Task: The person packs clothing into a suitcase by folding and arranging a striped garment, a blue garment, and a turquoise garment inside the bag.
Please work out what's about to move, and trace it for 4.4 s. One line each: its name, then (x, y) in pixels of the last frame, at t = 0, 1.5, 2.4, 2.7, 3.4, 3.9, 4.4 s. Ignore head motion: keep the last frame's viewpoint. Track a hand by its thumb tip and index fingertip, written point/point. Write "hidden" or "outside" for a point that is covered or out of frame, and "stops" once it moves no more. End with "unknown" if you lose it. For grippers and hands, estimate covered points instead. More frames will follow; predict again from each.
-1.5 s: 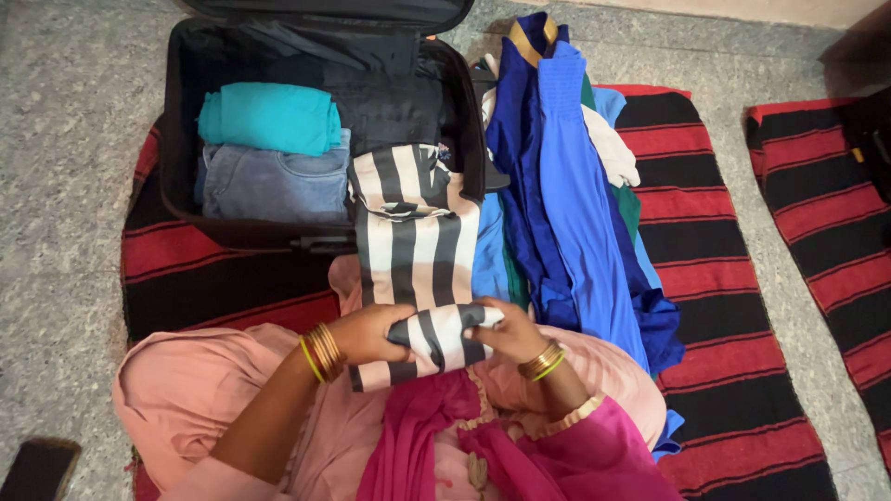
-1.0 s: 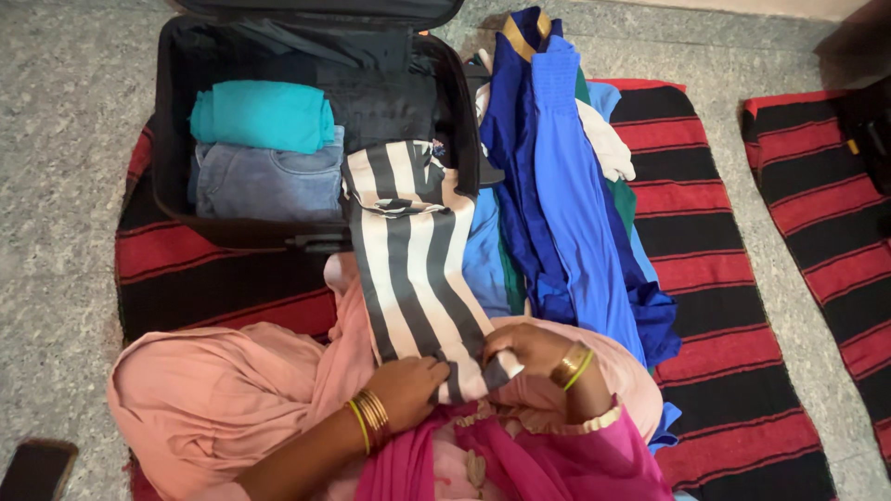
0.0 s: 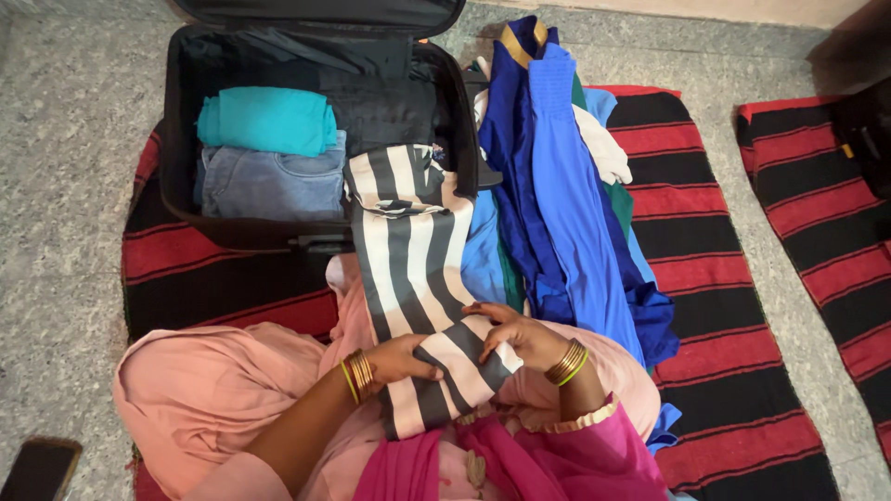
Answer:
black and white striped garment: (416, 283) (419, 284) (418, 284) (415, 283) (435, 284) (431, 276) (423, 275)
left hand: (441, 377)/(453, 357) (437, 402)/(447, 382) (451, 381)/(441, 340) (456, 382)/(464, 352) (398, 214)/(382, 196) (396, 167)/(376, 143) (383, 179)/(379, 153)
right hand: (487, 363)/(484, 361) (492, 419)/(480, 421) (474, 383)/(479, 357) (480, 373)/(473, 365) (517, 367)/(499, 358) (523, 359)/(516, 347) (519, 357)/(511, 351)

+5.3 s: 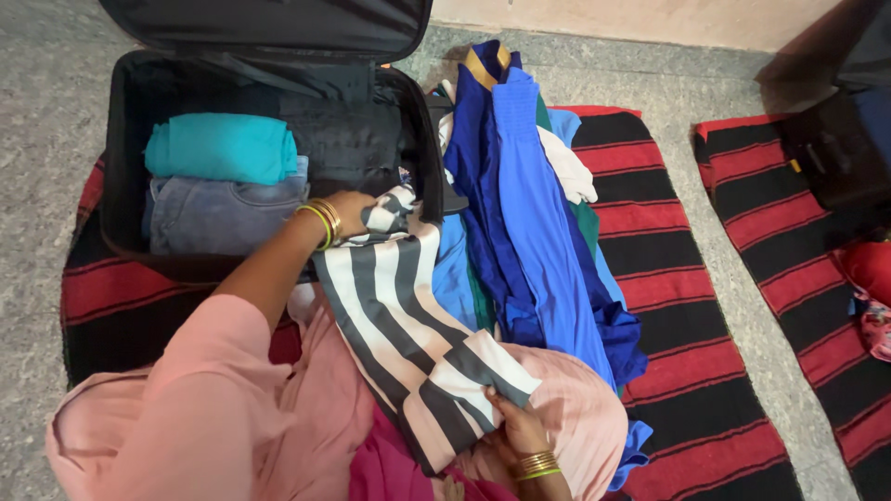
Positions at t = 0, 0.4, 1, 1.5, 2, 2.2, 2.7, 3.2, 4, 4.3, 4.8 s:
black and white striped garment: (397, 317) (397, 319) (448, 268) (563, 241) (553, 260) (579, 225) (542, 205) (546, 201) (544, 223) (548, 217) (551, 234)
left hand: (369, 232)/(378, 204) (373, 232)/(364, 212) (387, 134)/(390, 111) (531, 122)/(526, 98) (567, 133)/(574, 111) (607, 59)/(600, 10) (563, 232)/(550, 222) (535, 315)/(529, 288) (531, 379)/(540, 378) (523, 360)/(520, 348) (522, 361)/(518, 345)
right hand: (490, 391)/(487, 381) (491, 392)/(489, 379) (555, 365)/(555, 356) (666, 355)/(669, 347) (609, 365)/(608, 356) (599, 353)/(588, 349) (573, 326)/(572, 320) (598, 316)/(615, 282) (611, 406)/(601, 391) (580, 371)/(597, 333) (586, 443)/(574, 411)

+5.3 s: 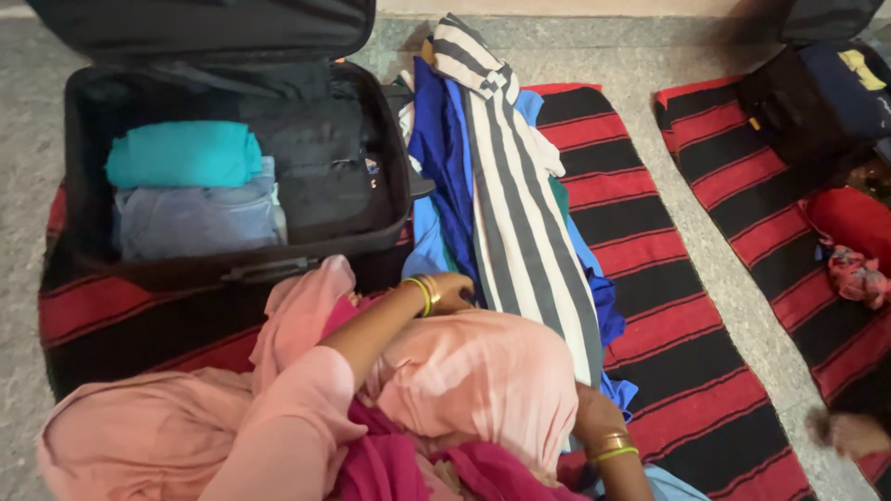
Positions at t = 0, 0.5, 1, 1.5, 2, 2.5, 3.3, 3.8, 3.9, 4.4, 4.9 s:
black and white striped garment: (521, 209) (505, 189) stops
turquoise garment: (184, 154) (184, 154) (184, 154) (184, 154) (193, 147) (187, 151) (198, 154) (207, 157) (210, 157) (217, 167) (204, 158)
left hand: (471, 311)/(468, 298) (304, 222)/(297, 218) (250, 235)/(231, 214) (236, 213)/(201, 165) (184, 187)/(130, 140) (179, 187)/(158, 144) (191, 178)/(181, 162) (168, 157)/(119, 148) (175, 163)/(129, 153) (183, 183)/(139, 160) (164, 172)/(125, 149)
right hand: (563, 402)/(563, 396) (581, 372)/(585, 352) (456, 274)/(456, 250) (289, 225)/(283, 188) (242, 194)/(248, 155) (228, 194)/(236, 136) (245, 183)/(238, 131) (256, 158)/(264, 124) (260, 149)/(276, 134) (257, 174)/(261, 153) (247, 163)/(254, 137)

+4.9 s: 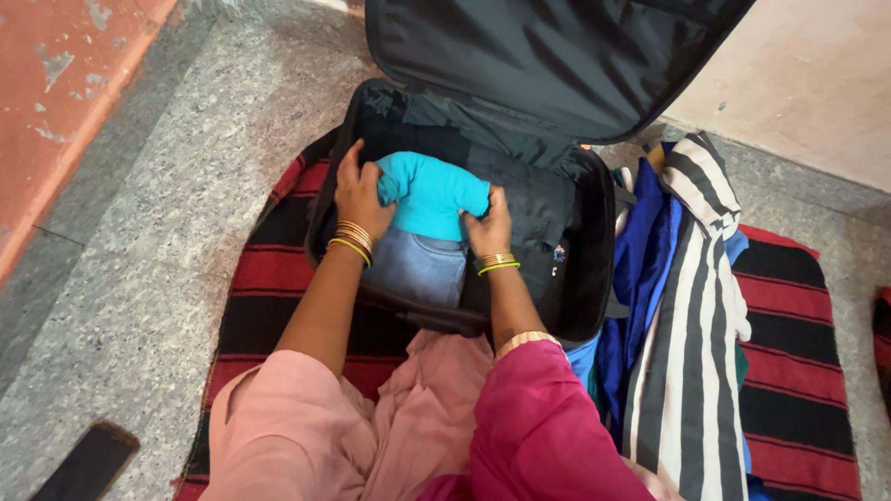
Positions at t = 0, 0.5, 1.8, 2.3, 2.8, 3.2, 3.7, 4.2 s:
turquoise garment: (430, 196) (431, 210) (423, 209) (427, 213) (425, 226) (423, 237) (423, 248) (424, 253)
left hand: (394, 198)/(378, 172) (387, 204)/(392, 179) (382, 201)/(378, 192) (386, 214)/(375, 156) (384, 219)/(394, 186) (376, 257)/(391, 216) (386, 249)/(373, 235) (390, 262)/(367, 231)
right hand: (461, 211)/(478, 189) (454, 229)/(474, 201) (473, 208)/(469, 228) (458, 224)/(489, 186) (455, 239)/(471, 219) (447, 276)/(457, 258) (463, 270)/(474, 255) (454, 281)/(475, 250)

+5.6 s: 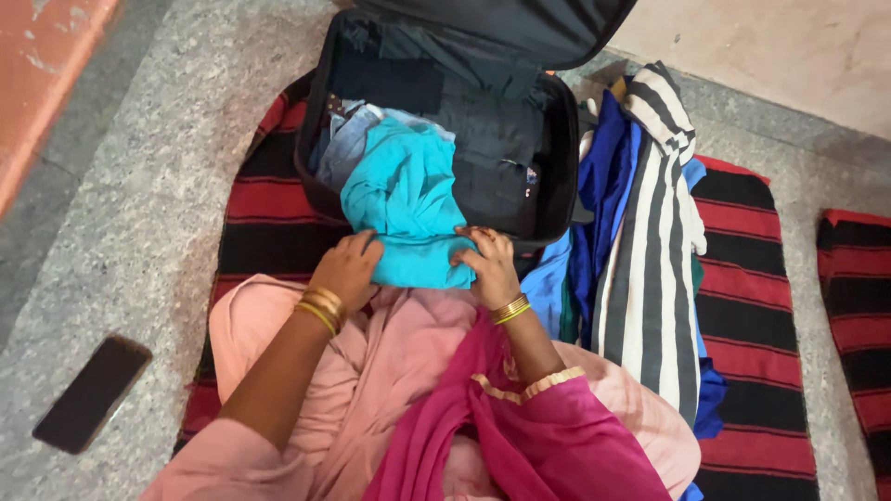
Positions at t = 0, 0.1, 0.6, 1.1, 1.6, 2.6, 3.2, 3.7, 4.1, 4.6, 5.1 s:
turquoise garment: (406, 206) (407, 207) (410, 211) (409, 216) (409, 230) (409, 259) (408, 255) (408, 257) (409, 265) stops
left hand: (373, 284)/(380, 248) (375, 284)/(387, 248) (390, 300)/(395, 244) (396, 325)/(409, 296) (407, 321)/(401, 289) (409, 425)/(415, 400) (433, 422)/(441, 367) (424, 405)/(434, 370) (425, 434)/(429, 425) (433, 449)/(442, 432) (391, 147)/(376, 129)
right hand: (468, 265)/(457, 260) (466, 273)/(457, 263) (459, 292)/(457, 277) (477, 299)/(476, 300) (478, 305)/(476, 292) (488, 393)/(477, 374) (476, 420)/(460, 373) (472, 392)/(466, 350) (507, 428)/(485, 412) (485, 457)/(466, 426) (483, 429)/(462, 415)

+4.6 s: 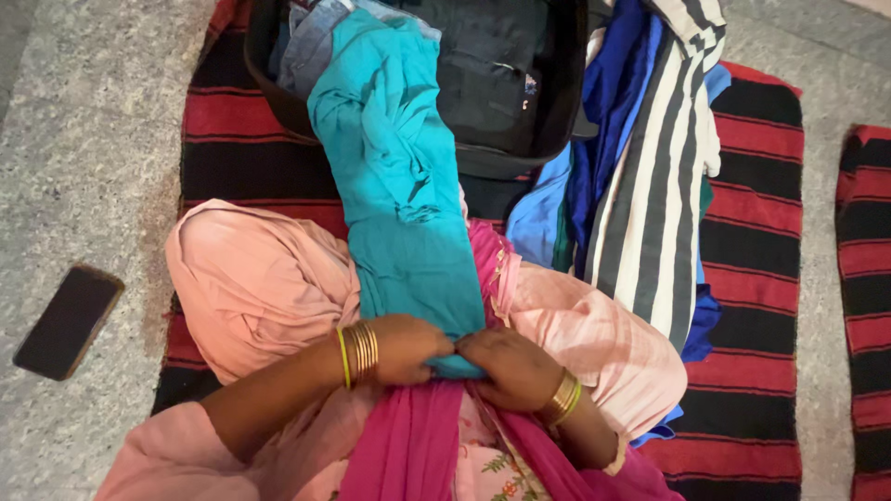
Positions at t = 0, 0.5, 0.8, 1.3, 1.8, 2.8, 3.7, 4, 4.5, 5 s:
turquoise garment: (398, 195) (404, 190) (411, 191) (410, 195) (409, 183) (559, 198) (725, 235) (776, 131) (720, 131) (697, 160)
left hand: (424, 377)/(434, 361) (376, 46)/(358, 23) (384, 50)/(351, 31) (398, 72)/(387, 59) (402, 52)/(408, 58) outside (834, 2)/outside outside (655, 312)/(684, 263) (622, 296)/(632, 285)
right hand: (476, 386)/(457, 356) (474, 359)/(454, 345) (454, 349)/(446, 330) (448, 355)/(437, 324) (475, 350)/(461, 327) (751, 386)/(745, 362) outside (811, 317)/(821, 282) (705, 299)/(707, 267) (664, 306)/(685, 274)

